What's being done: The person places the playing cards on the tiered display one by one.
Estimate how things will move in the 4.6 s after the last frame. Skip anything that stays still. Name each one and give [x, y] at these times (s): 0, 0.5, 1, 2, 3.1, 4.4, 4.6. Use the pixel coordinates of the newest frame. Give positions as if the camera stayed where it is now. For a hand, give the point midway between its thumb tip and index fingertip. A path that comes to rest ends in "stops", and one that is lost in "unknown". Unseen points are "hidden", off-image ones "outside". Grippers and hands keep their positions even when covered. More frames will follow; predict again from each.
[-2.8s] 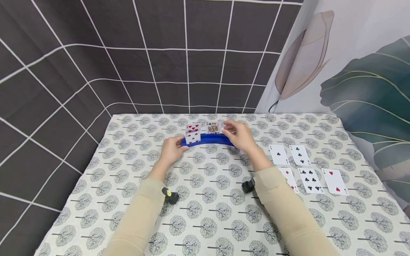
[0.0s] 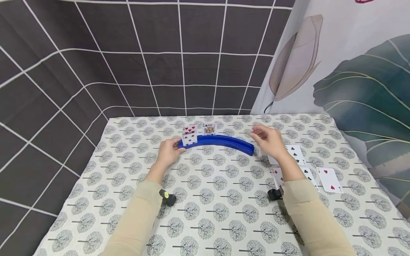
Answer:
right hand: [255, 132] [260, 133] [263, 135] [272, 138] [285, 145] [300, 149] [302, 150]

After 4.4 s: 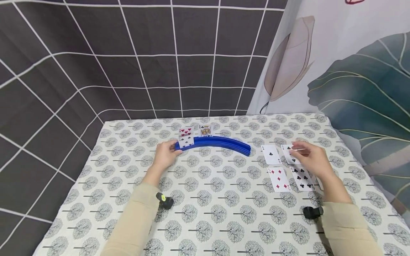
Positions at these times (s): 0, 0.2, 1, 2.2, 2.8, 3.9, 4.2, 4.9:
two of hearts playing card: [320, 182] [320, 182] [320, 182] [320, 182] [324, 177] [324, 177] [326, 172] [321, 157]
right hand: [295, 148] [297, 149] [308, 151] [318, 169] [325, 173] [333, 170] [336, 163] [335, 151]

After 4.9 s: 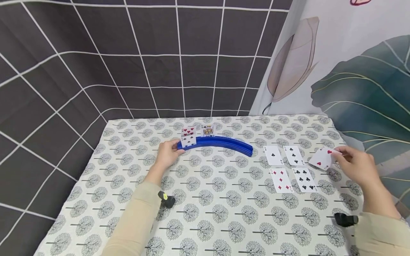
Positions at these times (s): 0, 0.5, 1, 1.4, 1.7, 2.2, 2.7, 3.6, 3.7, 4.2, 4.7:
two of hearts playing card: [324, 158] [310, 150] [295, 146] [286, 144] [276, 142] [264, 141] [259, 141] [252, 141] [251, 141] [246, 141] [238, 140]
right hand: [338, 153] [325, 146] [308, 140] [298, 138] [287, 136] [274, 134] [269, 135] [260, 134] [260, 134] [254, 135] [248, 134]

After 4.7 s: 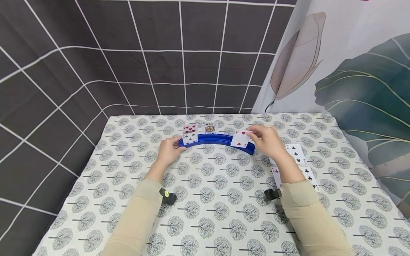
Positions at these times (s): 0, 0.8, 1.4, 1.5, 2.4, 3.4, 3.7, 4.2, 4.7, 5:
two of hearts playing card: [241, 139] [227, 137] [220, 137] [219, 137] [213, 134] stops
right hand: [250, 132] [235, 131] [227, 131] [226, 131] [219, 129] [215, 132] [216, 132] [217, 130] [225, 131] [230, 131]

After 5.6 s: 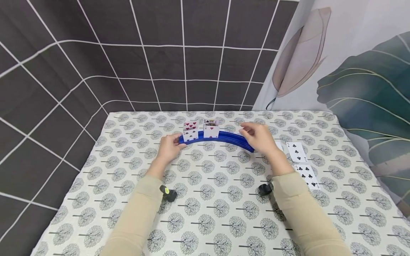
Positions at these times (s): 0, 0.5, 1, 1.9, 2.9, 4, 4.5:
right hand: [243, 128] [253, 128] [263, 129] [276, 132] [284, 137] [290, 141] [296, 144]

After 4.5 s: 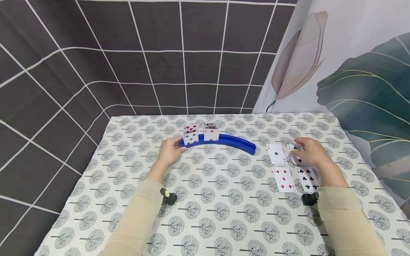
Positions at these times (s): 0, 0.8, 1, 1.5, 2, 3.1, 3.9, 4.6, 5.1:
three of clubs playing card: [295, 154] [295, 154] [295, 154] [295, 153] [297, 152] [297, 149] [290, 138] [273, 132] [265, 130]
right hand: [296, 146] [297, 148] [297, 148] [298, 148] [304, 143] [306, 140] [303, 131] [284, 124] [276, 123]

